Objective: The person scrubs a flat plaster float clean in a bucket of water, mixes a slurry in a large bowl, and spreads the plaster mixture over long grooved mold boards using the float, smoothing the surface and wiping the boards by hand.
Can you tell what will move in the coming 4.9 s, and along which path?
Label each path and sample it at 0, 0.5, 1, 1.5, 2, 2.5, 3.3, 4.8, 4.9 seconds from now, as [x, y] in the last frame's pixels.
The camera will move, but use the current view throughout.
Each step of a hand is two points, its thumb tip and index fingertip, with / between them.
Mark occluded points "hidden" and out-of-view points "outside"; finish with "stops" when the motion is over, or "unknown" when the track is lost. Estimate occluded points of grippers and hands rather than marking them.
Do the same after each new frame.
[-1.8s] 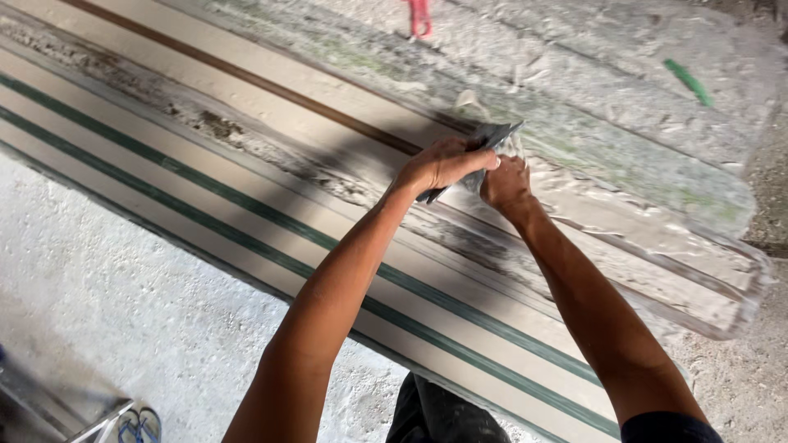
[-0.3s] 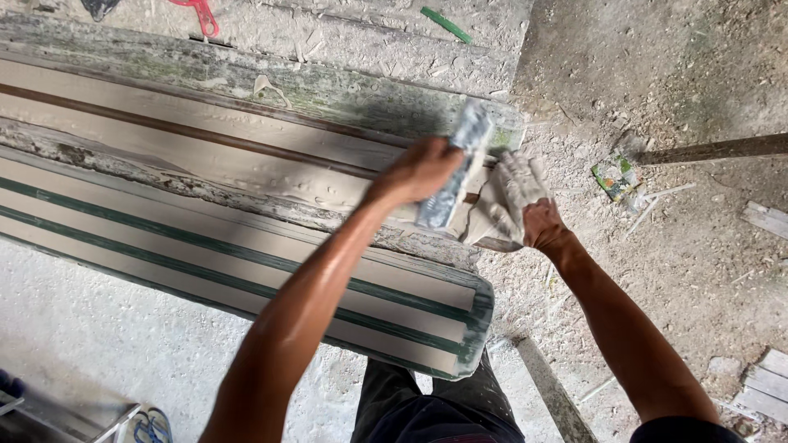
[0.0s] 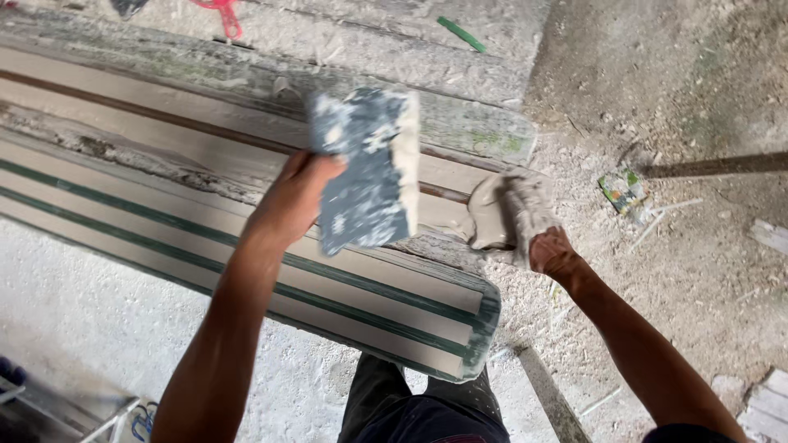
dark gray flat plaster scraper: [366, 170] [168, 306] [2, 315] outside outside outside outside outside outside
left hand: [338, 158]/[353, 160] [118, 318]/[146, 303] outside outside outside outside outside outside outside
right hand: [500, 243]/[512, 184] [336, 199]/[349, 151] [99, 119]/[106, 66] outside outside outside outside outside outside

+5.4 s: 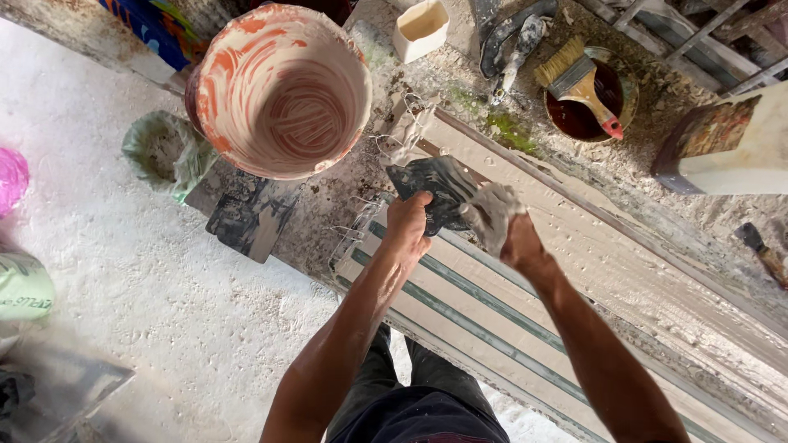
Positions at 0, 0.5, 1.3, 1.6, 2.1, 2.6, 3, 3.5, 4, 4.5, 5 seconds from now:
dark gray flat plaster scraper: [433, 193] [374, 206] [355, 232] [386, 192] [436, 174] [457, 161] [443, 156] [458, 171] [454, 167] [448, 159] [438, 145]
left hand: [433, 194]/[434, 187] [365, 223]/[360, 216] [347, 254]/[345, 244] [375, 230]/[368, 215] [419, 186]/[412, 170] [485, 199]/[480, 186] [422, 117]/[419, 99] [410, 134]/[400, 112] [422, 130]/[405, 97] [470, 192]/[448, 159] [451, 187]/[430, 149]
right hand: [470, 205]/[476, 210] [501, 172]/[487, 175] [439, 167]/[444, 171] [459, 155]/[461, 150] [468, 139]/[453, 114] [487, 162]/[465, 146] [477, 157]/[450, 147] [486, 164]/[452, 159] [479, 162]/[449, 158] [475, 179]/[489, 136] [451, 174]/[464, 135]

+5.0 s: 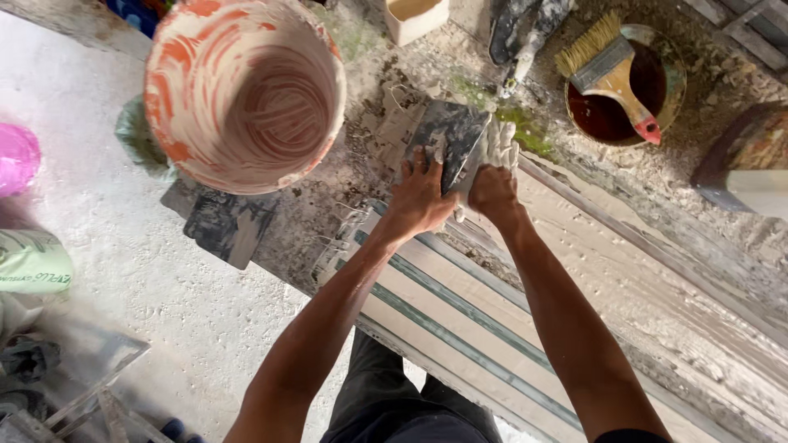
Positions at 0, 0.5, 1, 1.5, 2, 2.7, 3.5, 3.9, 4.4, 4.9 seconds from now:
dark gray flat plaster scraper: [446, 145] [448, 150] [550, 208] [709, 311] outside outside outside outside outside outside
left hand: [458, 195]/[437, 149] [463, 194]/[448, 156] [564, 255]/[551, 220] [731, 356]/[692, 307] outside outside outside outside outside outside
right hand: [460, 176]/[477, 131] [436, 177]/[439, 142] [520, 223]/[523, 198] [651, 295]/[650, 278] outside/[787, 363] outside outside outside outside outside/[780, 320]

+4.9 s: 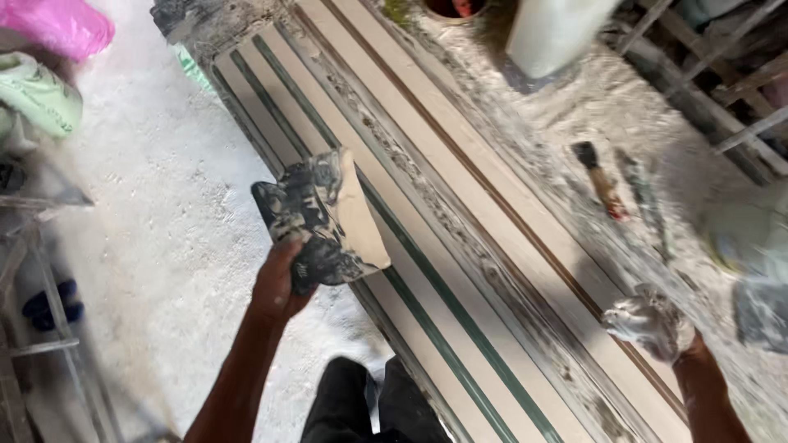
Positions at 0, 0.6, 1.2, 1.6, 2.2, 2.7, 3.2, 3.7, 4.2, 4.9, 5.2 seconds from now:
dark gray flat plaster scraper: [323, 221] [278, 52] [351, 9] [356, 6] [394, 41] [484, 145] [614, 285] outside outside outside outside
left hand: [295, 237]/[309, 219] [254, 61]/[271, 73] [350, 25]/[351, 12] [361, 29]/[356, 20] [391, 57]/[386, 77] [485, 162]/[468, 177] [623, 308]/[586, 313] outside outside outside outside
right hand: [622, 292]/[612, 288] [369, 9]/outside [387, 69]/[394, 51] [370, 65]/[374, 50] [404, 101]/[411, 85] [474, 183]/[481, 167] [576, 292]/[584, 276] [703, 438]/[710, 421] outside outside outside

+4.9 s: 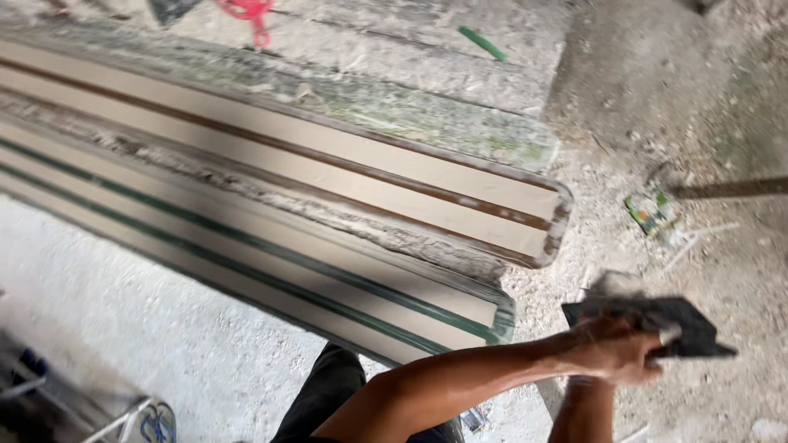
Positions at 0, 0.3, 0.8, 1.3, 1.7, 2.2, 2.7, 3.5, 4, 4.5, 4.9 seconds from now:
dark gray flat plaster scraper: [653, 327] [646, 334] [258, 269] [66, 332] [6, 313] outside outside outside outside outside outside
left hand: [682, 367]/[686, 336] [620, 366]/[650, 336] [232, 284]/[252, 263] [58, 354]/[66, 338] outside/[2, 320] outside outside outside outside outside outside
right hand: [620, 285]/[614, 280] [729, 267]/[710, 258] [461, 179]/[448, 183] [160, 239]/[156, 240] [75, 227]/[73, 233] [14, 194]/[22, 205] outside outside outside outside outside

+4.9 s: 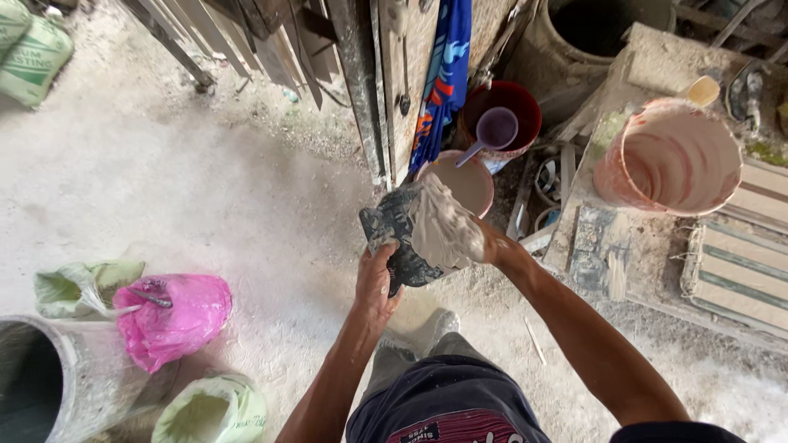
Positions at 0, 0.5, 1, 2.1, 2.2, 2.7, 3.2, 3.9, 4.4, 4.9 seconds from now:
dark gray flat plaster scraper: [406, 234] [437, 236] [386, 234] [402, 259] [416, 258] [431, 260] [397, 251] [444, 192] [451, 186] [451, 180]
dark flat scraper with plaster smear: [600, 252] [600, 252] [600, 252] [600, 252] [600, 252] [611, 274] [545, 287] [462, 194] [462, 185] [465, 185]
left hand: [390, 242]/[388, 230] [417, 242]/[418, 229] [372, 241]/[368, 240] [389, 259]/[388, 257] [404, 258]/[403, 253] [419, 258]/[419, 250] [386, 249]/[386, 248] [449, 198]/[445, 192] [451, 194]/[448, 183] [450, 192]/[449, 178]
right hand: [457, 225]/[428, 204] [487, 200]/[456, 187] [462, 242]/[443, 240] [589, 296]/[595, 306] [590, 301]/[596, 309] [581, 292]/[594, 285] [524, 329]/[504, 319] [453, 205]/[459, 198] [451, 191]/[459, 191] [456, 186]/[461, 184]

